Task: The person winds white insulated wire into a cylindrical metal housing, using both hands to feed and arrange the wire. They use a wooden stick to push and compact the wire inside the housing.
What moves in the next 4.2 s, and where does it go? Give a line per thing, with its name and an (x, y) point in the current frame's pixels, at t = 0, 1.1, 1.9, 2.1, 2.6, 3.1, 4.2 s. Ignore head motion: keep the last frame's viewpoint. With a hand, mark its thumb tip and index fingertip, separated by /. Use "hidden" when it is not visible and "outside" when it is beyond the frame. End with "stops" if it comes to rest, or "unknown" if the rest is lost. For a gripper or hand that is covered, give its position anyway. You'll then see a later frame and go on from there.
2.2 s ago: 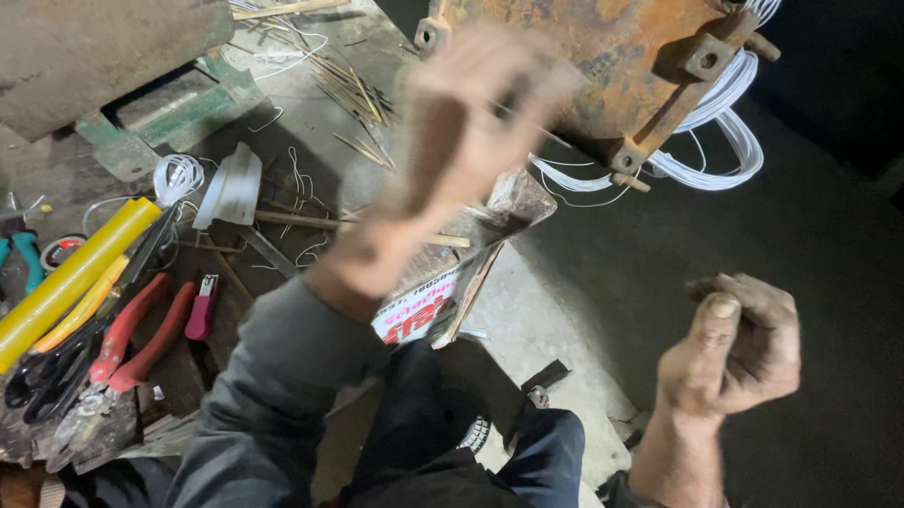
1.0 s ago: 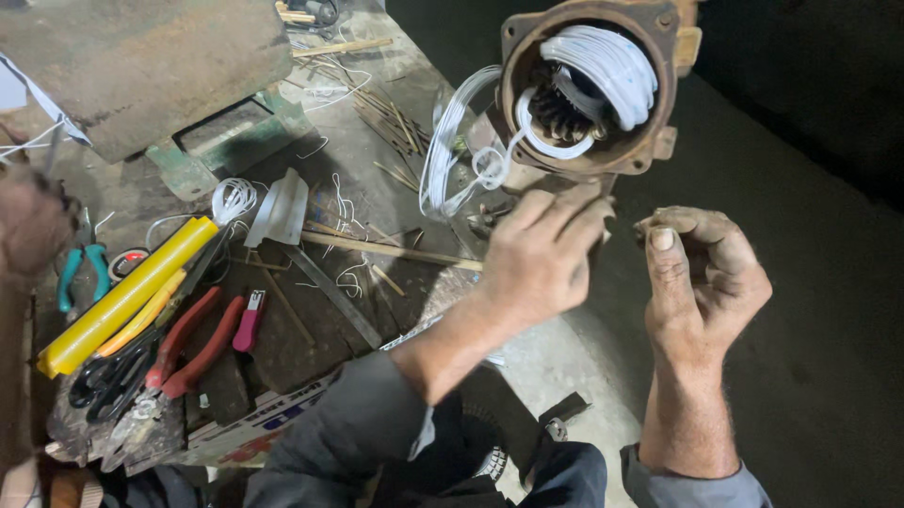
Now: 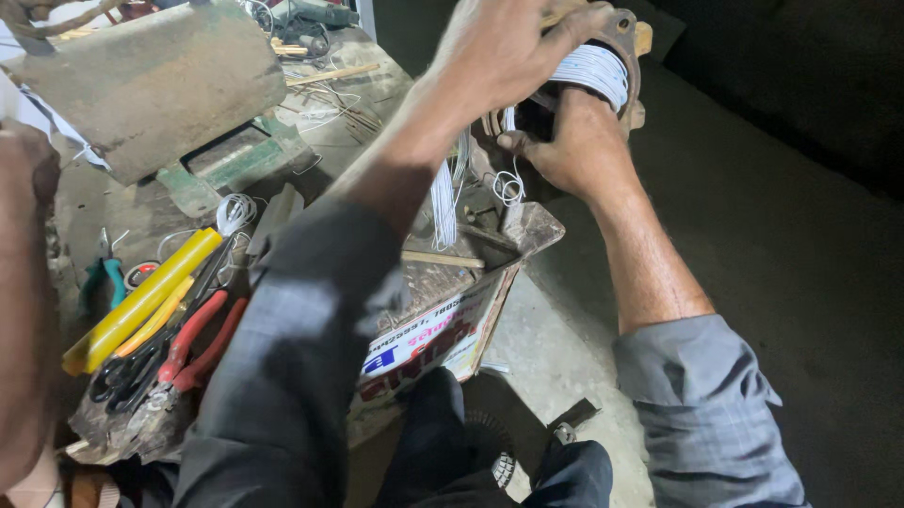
rusty cylindrical motor housing: hidden (577, 59) (575, 62) (572, 64) (561, 65) (560, 63) (546, 62)
white insulated wire coils: (582, 78) (584, 95) (579, 111) (573, 117) (555, 115) (556, 121) (516, 118)
right hand: (507, 143)/(550, 77) (504, 156)/(553, 99) (535, 167)/(554, 146) (542, 206)/(552, 177) (527, 202)/(534, 168) (536, 201)/(550, 167) (499, 193)/(501, 160)

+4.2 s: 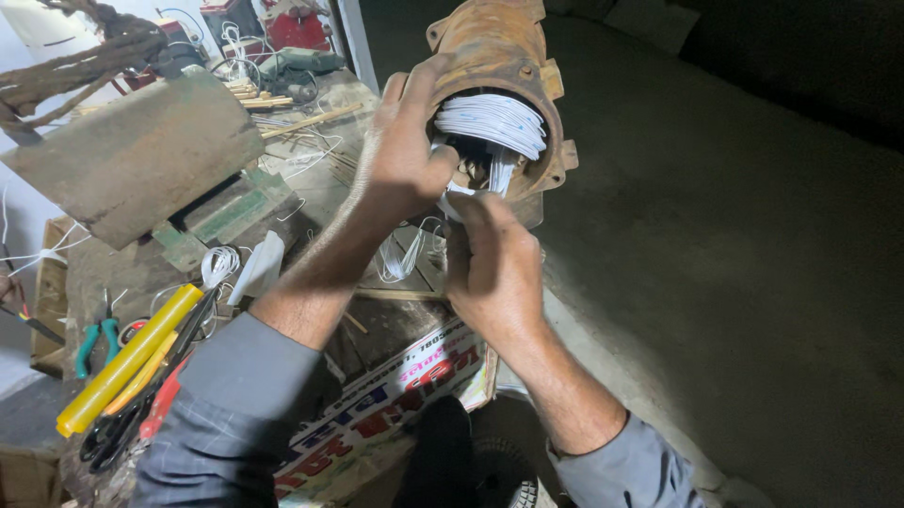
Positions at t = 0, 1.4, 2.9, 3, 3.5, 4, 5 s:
rusty cylindrical motor housing: (497, 92) (497, 132) (496, 74) (498, 72) (503, 75) (506, 81) (506, 69)
white insulated wire coils: (487, 144) (587, 125) (587, 125) (594, 116) (571, 127) (558, 133) (590, 105)
long wooden stick: (384, 294) (398, 284) (791, 277) (818, 255) (709, 209) (675, 226) (595, 177)
left hand: (438, 152)/(443, 51) (401, 289)/(406, 267) (531, 226)/(543, 168) (548, 218)/(557, 153) (542, 194)/(504, 169) (533, 192)/(488, 166) (556, 200)/(519, 123)
right hand: (452, 230)/(449, 198) (487, 355)/(487, 343) outside/(884, 286) outside (854, 213)/(795, 134) (789, 184)/(744, 104) (587, 149)/(541, 120)

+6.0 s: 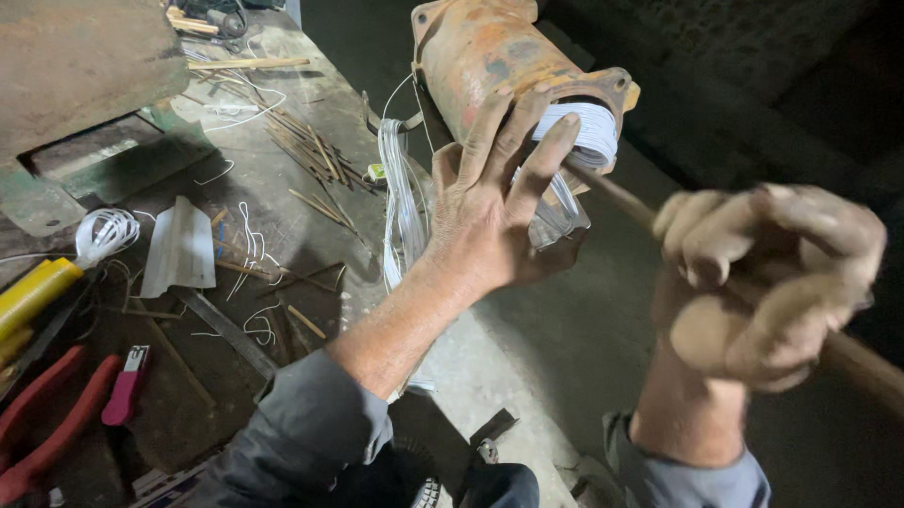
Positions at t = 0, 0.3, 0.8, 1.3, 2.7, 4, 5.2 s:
long wooden stick: (734, 282) (735, 255) (740, 273) (721, 234) (713, 234) (726, 273) (723, 268)
left hand: (567, 236)/(569, 123) (566, 237)/(564, 121) (570, 233)/(556, 118) (577, 233)/(551, 114) (581, 230)/(552, 114) (496, 192)/(510, 121) (553, 226)/(537, 183)
right hand: (819, 303)/(750, 193) (743, 220)/(698, 155) (747, 224)/(693, 158) (697, 170)/(642, 129) (699, 171)/(624, 160) (775, 240)/(666, 211) (839, 282)/(678, 229)

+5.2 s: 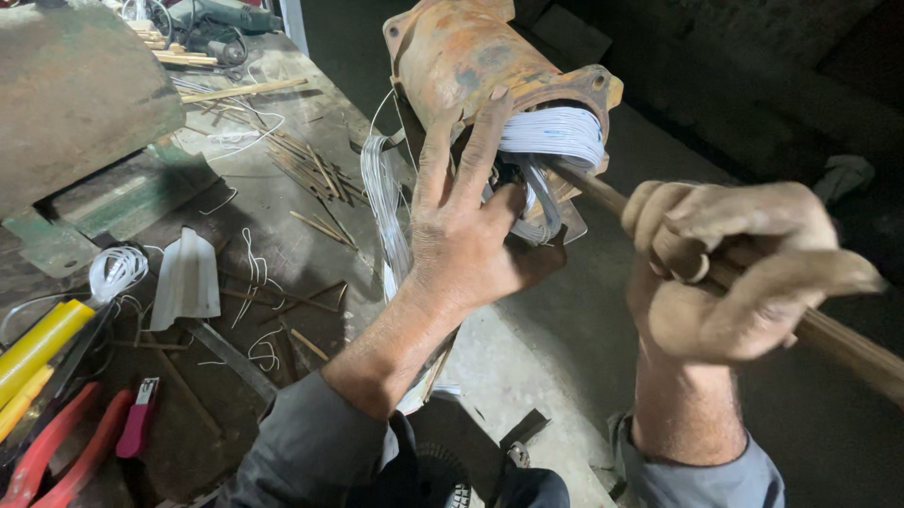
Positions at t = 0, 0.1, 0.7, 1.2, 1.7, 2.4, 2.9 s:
long wooden stick: (727, 275) (719, 264) (729, 254) (768, 211) (743, 240) (722, 355) (721, 271)
left hand: (550, 233)/(527, 191) (547, 233)/(524, 192) (547, 242)/(524, 194) (533, 232)/(526, 196) (550, 230)/(533, 187) (555, 242)/(529, 211) (558, 231)/(532, 183)
right hand: (862, 287)/(676, 233) (840, 267)/(671, 220) (780, 252)/(658, 181) (823, 162)/(680, 141) (741, 160)/(617, 171) (686, 327)/(610, 287) (671, 219)/(586, 201)

